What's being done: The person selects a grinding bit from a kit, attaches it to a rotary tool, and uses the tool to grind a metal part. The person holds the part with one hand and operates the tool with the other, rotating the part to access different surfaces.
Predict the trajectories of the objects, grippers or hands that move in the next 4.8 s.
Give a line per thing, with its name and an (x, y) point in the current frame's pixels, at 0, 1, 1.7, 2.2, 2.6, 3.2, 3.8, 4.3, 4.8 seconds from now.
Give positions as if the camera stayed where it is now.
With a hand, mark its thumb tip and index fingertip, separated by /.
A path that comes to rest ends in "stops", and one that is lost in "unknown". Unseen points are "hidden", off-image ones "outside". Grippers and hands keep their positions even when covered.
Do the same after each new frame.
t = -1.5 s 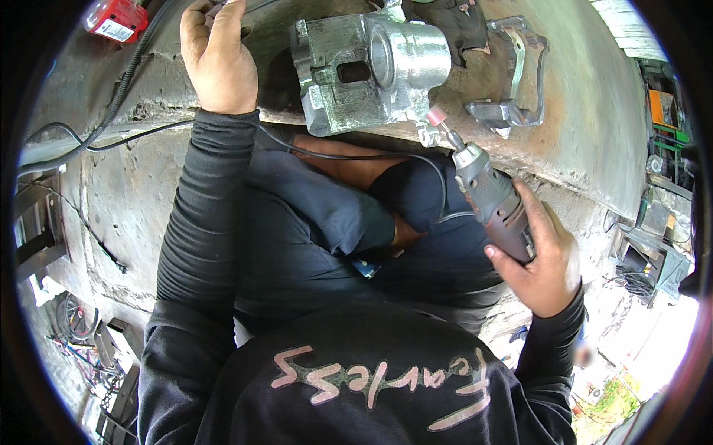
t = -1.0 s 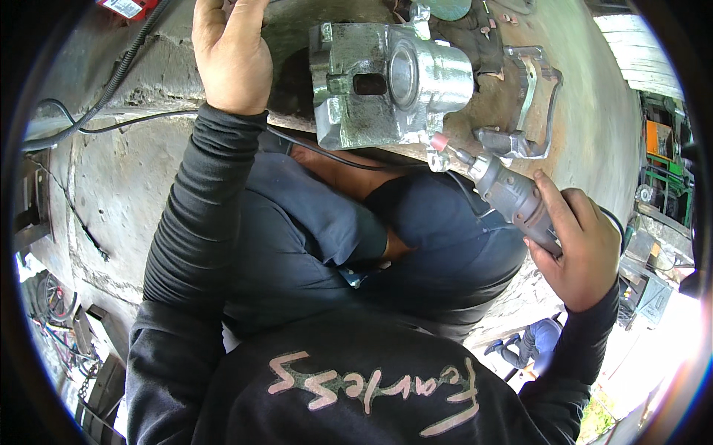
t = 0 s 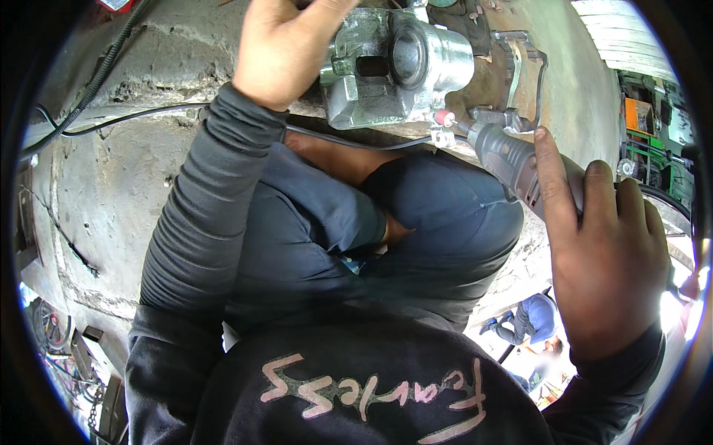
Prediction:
gray rotary tool with pink grinding bit: (520, 169) (517, 170) (493, 197) (499, 184) (499, 176) (498, 176) (498, 166) (499, 177) (499, 169)
left hand: outside (371, 6)/(364, 10) outside/(347, 24) outside/(338, 23) outside/(338, 22) outside/(345, 21) outside/(349, 20) outside/(344, 20) outside/(334, 20)
right hand: (573, 213)/(546, 141) (567, 215)/(544, 141) (497, 244)/(524, 175) (514, 226)/(523, 162) (521, 212)/(521, 147) (524, 213)/(522, 148) (524, 208)/(522, 143) (522, 213)/(521, 148) (519, 212)/(523, 147)

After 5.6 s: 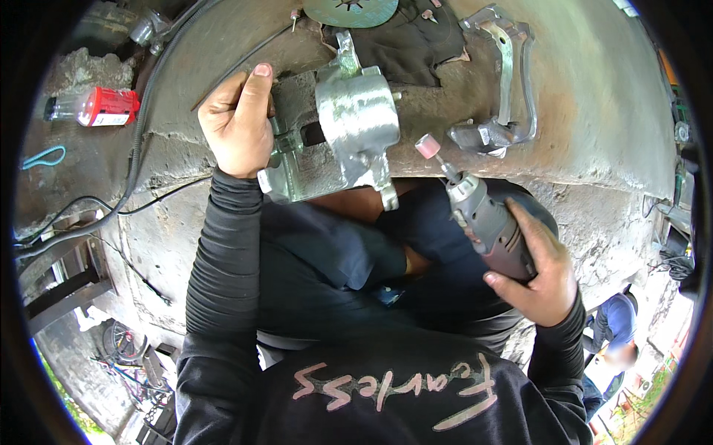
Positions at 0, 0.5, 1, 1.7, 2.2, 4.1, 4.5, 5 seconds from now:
silver metal brake caliper: (331, 129) (326, 134) (326, 133) (329, 131) (334, 124) (317, 122) (294, 259) (259, 345)
gray rotary tool with pink grinding bit: (488, 226) (441, 249) (440, 254) (475, 237) (417, 237) (463, 244) (467, 243) (425, 292)
left hand: (258, 67)/(263, 102) (256, 66)/(256, 107) (257, 65)/(257, 106) (261, 82)/(257, 88) (316, 86)/(319, 69) (383, 127)/(324, 81) (291, 304)/(215, 186) (248, 366)/(228, 294)
right hand: (490, 274)/(509, 198) (447, 297)/(467, 225) (446, 300)/(465, 230) (464, 293)/(494, 215) (396, 282)/(413, 222) (442, 285)/(453, 222) (452, 283)/(459, 211) (419, 345)/(419, 264)

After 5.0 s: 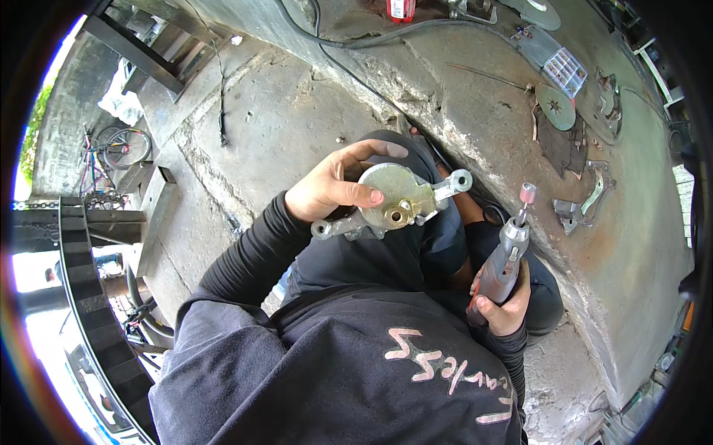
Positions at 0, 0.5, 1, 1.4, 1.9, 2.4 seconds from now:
silver metal brake caliper: (390, 201) (383, 197) (377, 190) (383, 190) (384, 190) (390, 192)
gray rotary tool with pink grinding bit: (500, 265) (498, 255) (472, 235) (468, 243) (473, 287) (464, 292)
left hand: (380, 201)/(400, 156) (380, 194)/(431, 181) (305, 91)/(373, 109) (338, 112)/(346, 138) (440, 112)/(410, 139) (474, 151)/(438, 161)
right hand: (476, 298)/(499, 253) (479, 298)/(478, 229) (451, 286)/(455, 204) (440, 295)/(449, 213) (465, 323)/(482, 264) (460, 323)/(487, 268)

